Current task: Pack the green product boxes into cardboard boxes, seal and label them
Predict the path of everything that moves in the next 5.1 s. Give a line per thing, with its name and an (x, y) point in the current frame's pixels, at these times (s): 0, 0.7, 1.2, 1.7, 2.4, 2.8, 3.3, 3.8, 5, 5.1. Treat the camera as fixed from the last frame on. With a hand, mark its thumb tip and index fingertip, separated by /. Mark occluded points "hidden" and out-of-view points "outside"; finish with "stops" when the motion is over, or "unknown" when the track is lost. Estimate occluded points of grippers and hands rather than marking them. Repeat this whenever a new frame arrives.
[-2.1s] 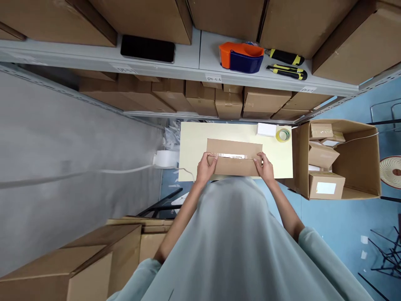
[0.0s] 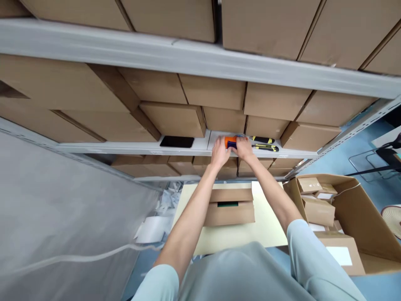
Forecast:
orange and blue tape dispenser: (232, 143) (240, 182) (231, 209) (227, 214) (226, 218) (226, 221) (227, 221) (227, 203) stops
left hand: (229, 148)/(225, 136) (217, 192)/(213, 179) (209, 217)/(213, 210) (202, 224)/(208, 216) (202, 225)/(208, 214) (201, 225)/(205, 225) (207, 219)/(209, 220) (194, 207)/(194, 209) unknown
right hand: (231, 146)/(236, 139) (239, 191)/(241, 185) (233, 220)/(234, 210) (230, 224)/(231, 212) (230, 231)/(231, 216) (229, 235)/(231, 219) (224, 232)/(230, 224) (224, 211)/(236, 206) (219, 212)/(232, 206) (220, 212)/(232, 207)

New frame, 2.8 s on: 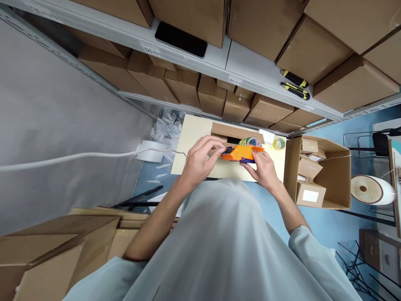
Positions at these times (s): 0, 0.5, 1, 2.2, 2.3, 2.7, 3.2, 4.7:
orange and blue tape dispenser: (242, 152) (242, 154) (242, 139) (235, 141) (235, 142) (235, 142) (238, 143) (269, 153)
left hand: (223, 148)/(224, 150) (222, 147)/(220, 150) (202, 135)/(200, 137) unknown
right hand: (241, 165)/(244, 153) (241, 161)/(243, 157) (240, 144)/(249, 144) (229, 146)/(240, 145) (229, 146)/(239, 145) (227, 147)/(238, 147) (232, 148)/(241, 148) (266, 157)/(270, 154)

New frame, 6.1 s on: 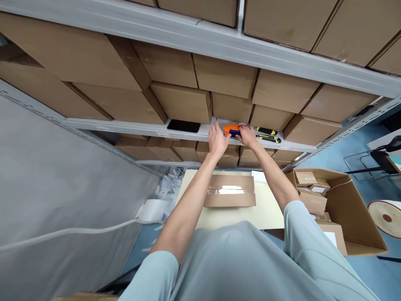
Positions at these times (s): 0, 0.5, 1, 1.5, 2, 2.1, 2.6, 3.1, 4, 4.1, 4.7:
brown cardboard shipping box: (229, 191) (234, 189) (231, 191) (232, 190) (233, 194) (233, 197) (233, 193) (236, 179) (234, 201) (234, 203) (229, 202)
left hand: (230, 135)/(219, 121) (229, 180)/(224, 168) (221, 201)/(215, 189) (216, 189)/(214, 185) (213, 213)/(211, 205) (213, 214)/(212, 206) (214, 212)/(213, 202) (211, 189)/(211, 178) (217, 185)/(216, 192) (217, 185)/(214, 190) (256, 178)/(257, 172)
right hand: (237, 136)/(237, 129) (241, 171)/(240, 161) (248, 198)/(249, 188) (248, 188)/(253, 184) (253, 211)/(255, 203) (253, 212)/(255, 205) (254, 209)/(255, 201) (260, 187)/(262, 176) (251, 185)/(252, 191) (251, 185)/(252, 190) (263, 181)/(262, 178)

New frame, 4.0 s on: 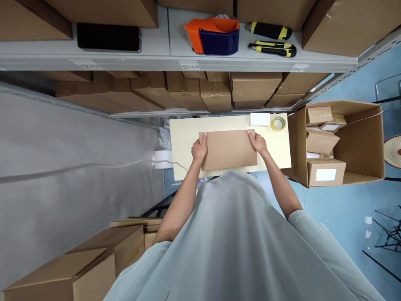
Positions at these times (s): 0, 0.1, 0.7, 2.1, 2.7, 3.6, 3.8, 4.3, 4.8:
white shipping label: hidden hidden (259, 118) (259, 118) (241, 116) hidden hidden hidden (239, 116)
left hand: (205, 134)/(206, 141) (205, 134)/(204, 139) (252, 123)/(254, 115) (258, 124)/(257, 123) (239, 110)/(237, 116) unknown
right hand: (247, 131)/(249, 137) (247, 131)/(249, 136) (262, 125)/(261, 121) (266, 119)/(261, 119) (256, 124)/(250, 114) (254, 124)/(249, 115) stops

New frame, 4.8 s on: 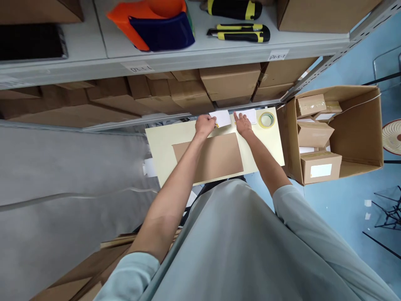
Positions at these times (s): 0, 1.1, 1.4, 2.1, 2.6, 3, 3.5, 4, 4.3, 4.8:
white shipping label: (220, 119) (199, 171) (189, 175) (162, 188) (165, 193) (184, 190) (199, 187) (187, 199) (196, 202) (200, 200)
left hand: (215, 118)/(213, 123) (167, 193)/(179, 189) (163, 204)/(170, 199) (135, 218)/(143, 211) (137, 223)/(145, 215) (162, 218)/(166, 213) (186, 214)/(185, 208) (192, 207)/(194, 205) (194, 204)/(198, 204) (196, 204)/(199, 205)
right hand: (237, 123)/(234, 112) (210, 172)/(218, 169) (200, 176)/(210, 174) (171, 193)/(190, 186) (174, 199)/(191, 189) (194, 195)/(208, 187) (208, 190)/(216, 179) (192, 210)/(197, 204) (194, 207)/(197, 205) (200, 201)/(204, 201)

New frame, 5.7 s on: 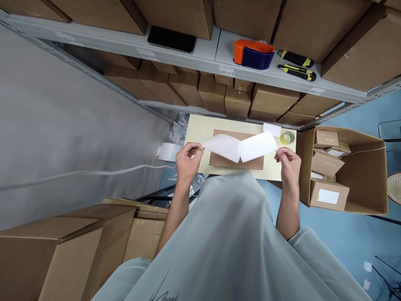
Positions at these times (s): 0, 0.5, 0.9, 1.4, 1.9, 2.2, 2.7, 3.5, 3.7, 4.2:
white shipping label: (258, 146) (257, 130) (200, 129) (161, 120) (154, 119) (178, 116) (208, 131) (223, 142) (226, 145) (230, 151)
white label backing paper: (222, 147) (171, 126) (145, 125) (132, 123) (86, 139) hidden hidden hidden hidden hidden
left hand: (201, 148)/(201, 149) (167, 140)/(167, 140) (140, 132)/(141, 133) (131, 123)/(133, 126) (142, 110)/(132, 102) (172, 131)/(172, 130) (203, 138)/(203, 140) (213, 140)/(211, 144) (217, 143)/(215, 146) (223, 149)/(220, 152)
right hand: (277, 151)/(276, 153) (257, 133)/(257, 135) (208, 125)/(212, 129) (166, 116)/(173, 123) (159, 116)/(168, 121) (180, 114)/(191, 122) (209, 126)/(214, 134) (231, 146)/(234, 149) (235, 149)/(237, 152) (239, 155)/(239, 156)

